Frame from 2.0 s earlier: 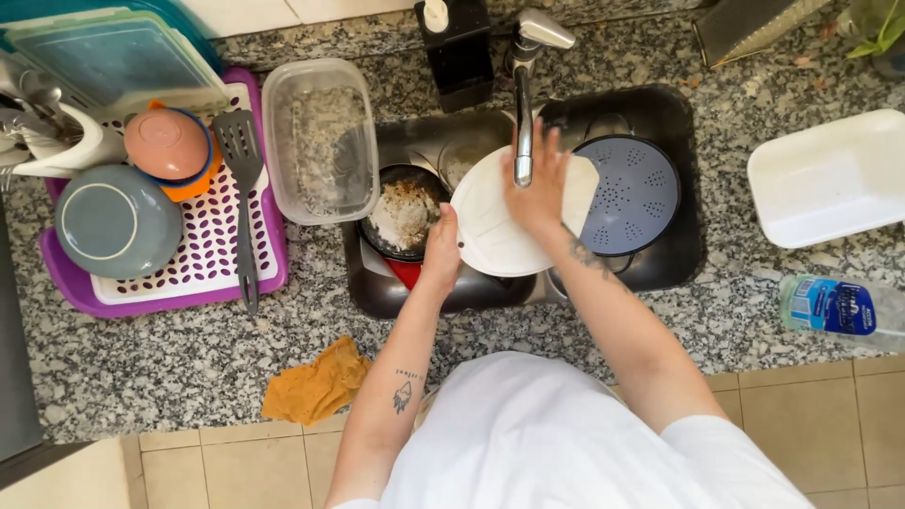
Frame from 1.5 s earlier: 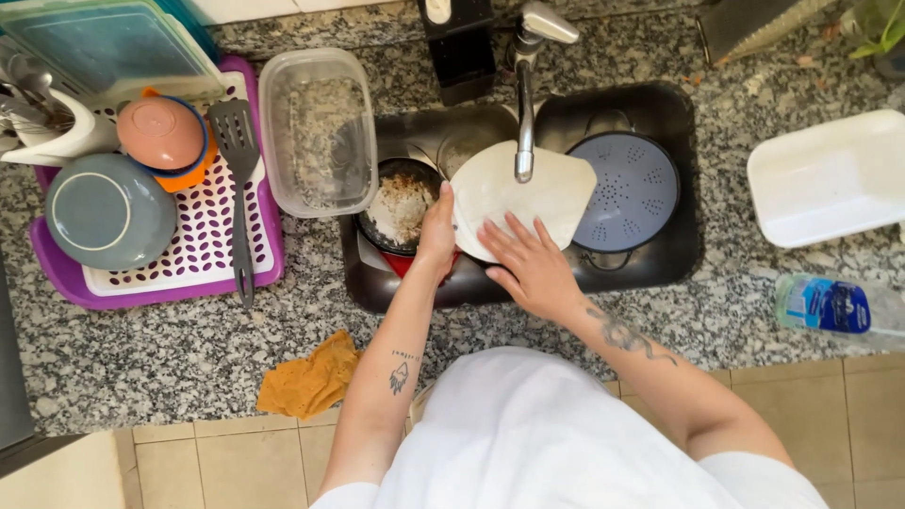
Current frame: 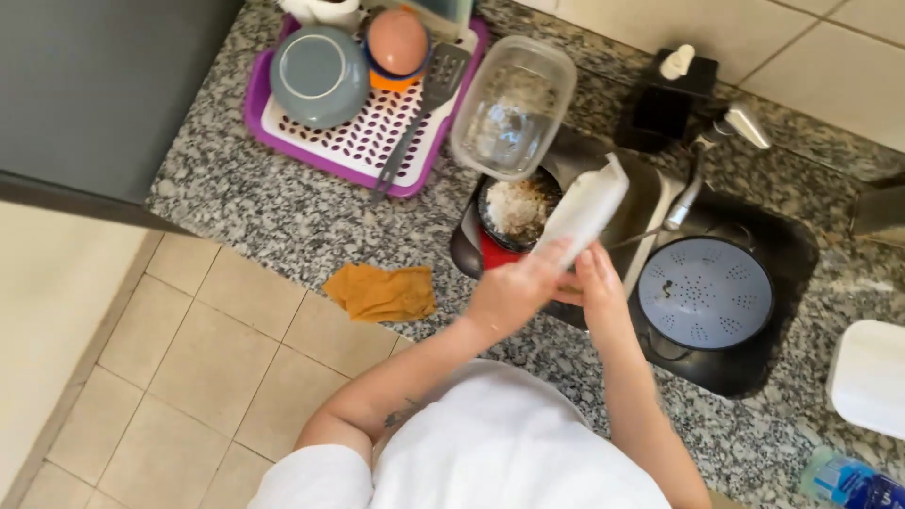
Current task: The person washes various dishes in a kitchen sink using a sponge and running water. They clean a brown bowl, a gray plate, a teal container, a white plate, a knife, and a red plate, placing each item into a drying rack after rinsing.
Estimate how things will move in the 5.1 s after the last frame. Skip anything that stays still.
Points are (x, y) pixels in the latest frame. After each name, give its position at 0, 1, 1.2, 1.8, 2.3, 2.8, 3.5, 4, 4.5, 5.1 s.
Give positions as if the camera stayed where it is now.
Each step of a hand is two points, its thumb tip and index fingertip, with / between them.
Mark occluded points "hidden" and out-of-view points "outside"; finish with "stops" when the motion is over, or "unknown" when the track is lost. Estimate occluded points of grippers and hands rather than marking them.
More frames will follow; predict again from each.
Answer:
white oval cutting board: (583, 215) outside stops
yellow sponge with gray scourer: hidden hidden (489, 157) (569, 261) (650, 224) (760, 114) (764, 145) (621, 222) hidden hidden
small clear glass bowl: (599, 199) (599, 199) (599, 199) (599, 199) (599, 199) (599, 199) (599, 199) (599, 199) (609, 198) (600, 227)
left hand: (558, 276)/(565, 252) (379, 111)/(377, 74) (382, 109)/(384, 83) (460, 208)/(463, 207) (591, 273)/(599, 268) (640, 89)/(693, 48) (607, 126)/(652, 97) (581, 247)/(576, 247) (594, 210)/(589, 223) (593, 177)/(597, 215)
right hand: (581, 248)/(584, 227) outside outside (560, 265)/(592, 268) (635, 230)/(655, 207) (721, 117)/(742, 118) (746, 141)/(788, 131) (623, 214)/(627, 218) (593, 198)/(595, 203) (628, 215)/(623, 224)

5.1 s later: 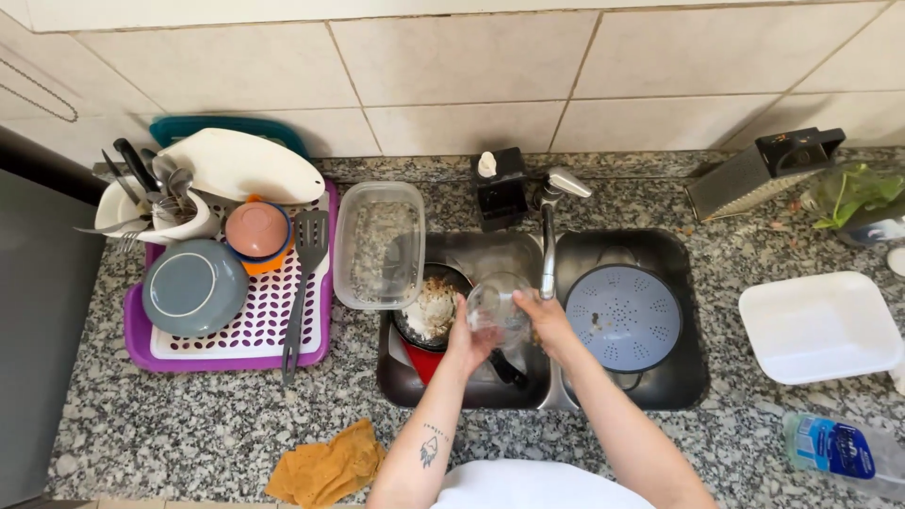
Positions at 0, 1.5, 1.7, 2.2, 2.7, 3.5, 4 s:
yellow sponge with gray scourer: hidden (510, 350) (510, 335) (510, 298) (510, 262) (519, 325) hidden
small clear glass bowl: (499, 310) (500, 308) (513, 307) (504, 298) (500, 293) (505, 306) (486, 292)
left hand: (464, 280)/(490, 302) (486, 304)/(476, 285) (496, 295)/(492, 284) (476, 282)/(478, 272) (484, 277)/(485, 266) (471, 279)/(492, 288) (474, 269)/(485, 294)
right hand: (515, 292)/(517, 298) (507, 336)/(493, 331) (517, 289)/(517, 292) (494, 325)/(491, 315) (503, 294)/(496, 282) (529, 266)/(524, 284) (486, 296)/(485, 269)

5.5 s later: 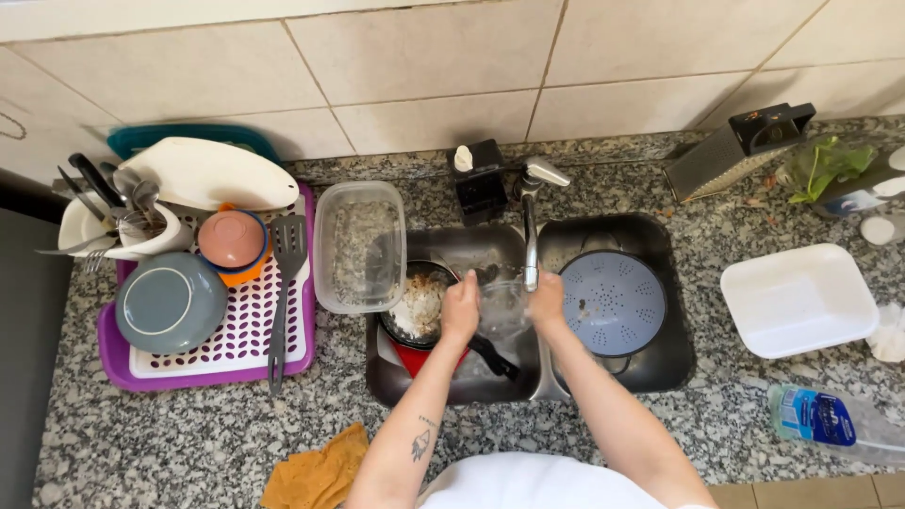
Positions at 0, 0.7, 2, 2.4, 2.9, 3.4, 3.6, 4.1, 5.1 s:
small clear glass bowl: (502, 304) (509, 308) (514, 303) (508, 306) (512, 309) (489, 316) (493, 298) (523, 305) (493, 294)
left hand: (470, 274)/(476, 306) (480, 271)/(490, 305) (483, 268)/(496, 292) (497, 273)/(499, 300) (496, 273)/(499, 296) (489, 274)/(479, 301) (473, 258)/(472, 276) (532, 270)/(531, 271) (469, 264)/(482, 266)
right hand: (520, 274)/(524, 283) (530, 268)/(525, 293) (537, 276)/(534, 276) (513, 267)/(513, 303) (523, 281)/(523, 295) (508, 260)/(500, 266) (503, 295)/(491, 292) (537, 290)/(535, 294) (487, 335)/(489, 314)

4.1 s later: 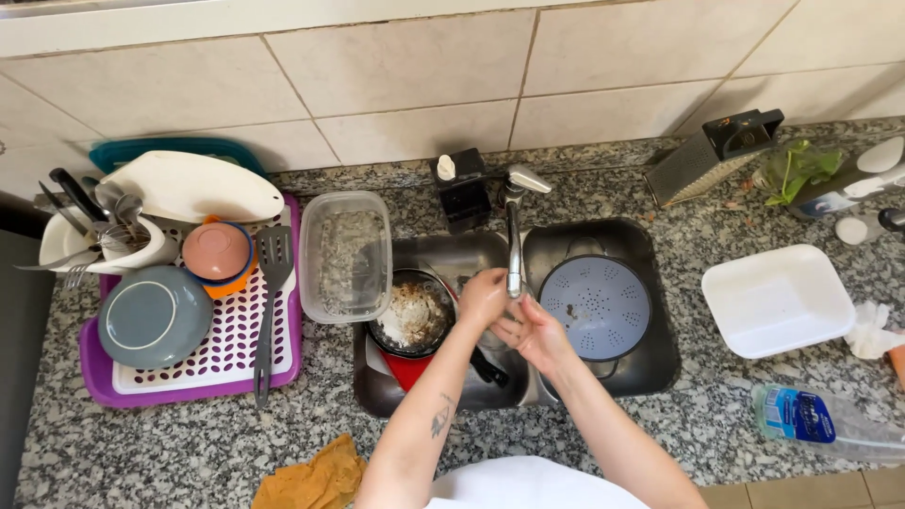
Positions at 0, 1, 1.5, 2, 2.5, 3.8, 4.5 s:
small clear glass bowl: (509, 308) (480, 297) (509, 303) (473, 293) (493, 309) (500, 302) (495, 312)
left hand: (517, 273)/(517, 274) (455, 268)/(468, 269) (507, 284)/(511, 269) (467, 273)/(481, 301) (478, 276)/(491, 311) (471, 267)/(476, 289) (491, 269)/(495, 293)
right hand: (523, 293)/(521, 296) (473, 338)/(476, 317) (509, 298)/(501, 292) (470, 287)/(462, 269) (505, 267)/(492, 268) (534, 267)/(520, 290) (495, 276)/(500, 301)

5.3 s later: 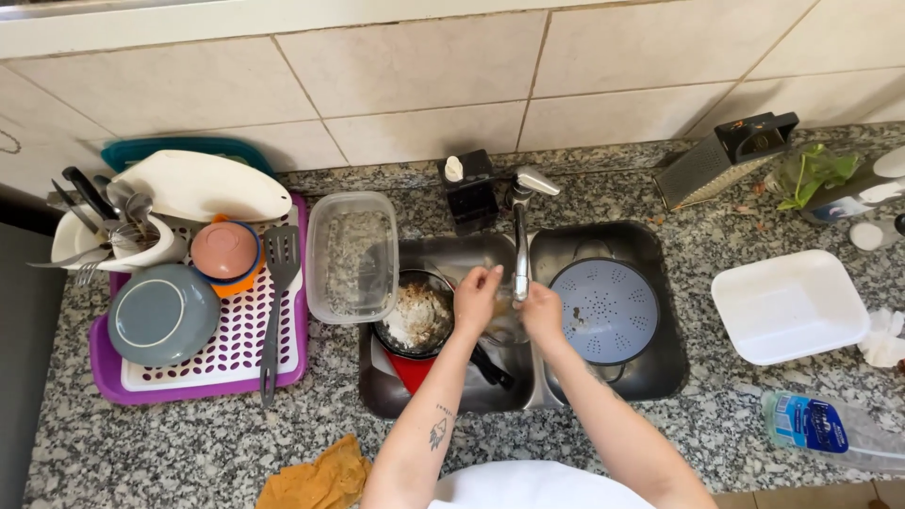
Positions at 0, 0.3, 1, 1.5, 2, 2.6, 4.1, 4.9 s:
yellow sponge with gray scourer: (501, 307) (501, 307) (501, 307) (501, 307) (501, 307) (501, 307) (501, 307) (478, 318)
small clear glass bowl: (506, 314) (521, 296) (496, 287) (503, 300) (524, 308) (497, 331) (231, 248) (223, 247)
left hand: (502, 270)/(497, 286) (475, 277)/(510, 288) (504, 327)/(510, 318) (496, 270)/(495, 267) (541, 289)/(537, 270) (474, 306)/(462, 301) (205, 256)/(187, 268) (467, 366)/(476, 351)
right hand: (523, 280)/(518, 298) (556, 250)/(547, 282) (521, 281)/(514, 268) (518, 298)/(510, 291) (540, 289)/(538, 283) (517, 294)/(514, 303) (509, 299)/(508, 294) (481, 316)/(478, 310)

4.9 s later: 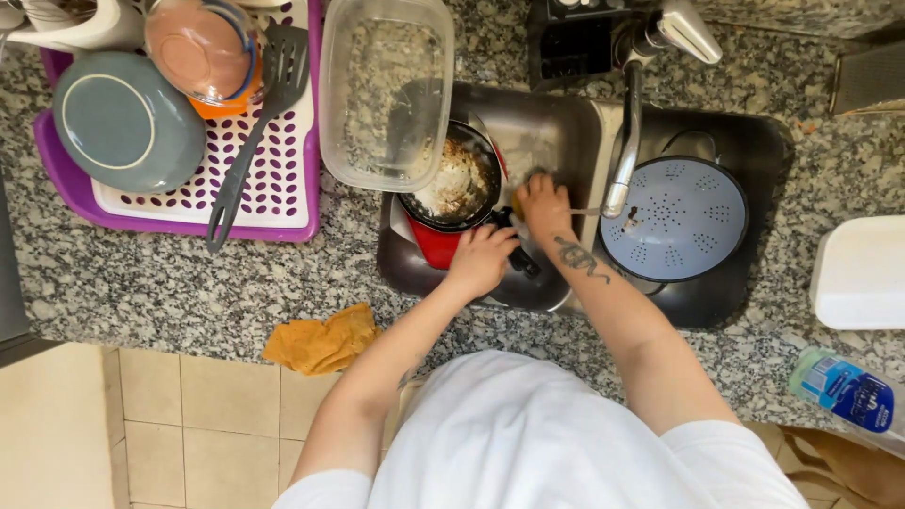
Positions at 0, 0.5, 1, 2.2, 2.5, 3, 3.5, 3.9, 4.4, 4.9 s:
yellow sponge with gray scourer: (523, 201) (555, 201) (595, 222) (566, 196) (584, 252) (584, 252) (584, 252) (584, 252) (584, 252) hidden
large knife with black handle: hidden (516, 222) (532, 215) (491, 236) (532, 219) (591, 222) (533, 187) (597, 238) (552, 188) (518, 141)
left hand: (505, 260)/(517, 245) (516, 252)/(526, 234) (558, 228)/(540, 216) (487, 314)/(479, 302) (559, 283)/(545, 261) (538, 196)/(539, 210) (489, 211)/(481, 216) (606, 255)/(593, 248) (511, 157)/(505, 154) (499, 248)/(490, 216)
right hand: (528, 199)/(527, 192) (540, 204)/(555, 162) (604, 202)/(605, 187) (556, 154)/(590, 153) (531, 254)/(534, 262) (639, 266)/(653, 246) (573, 221)/(579, 206) (661, 262)/(654, 253) (606, 210)/(594, 211) (488, 207)/(476, 218)

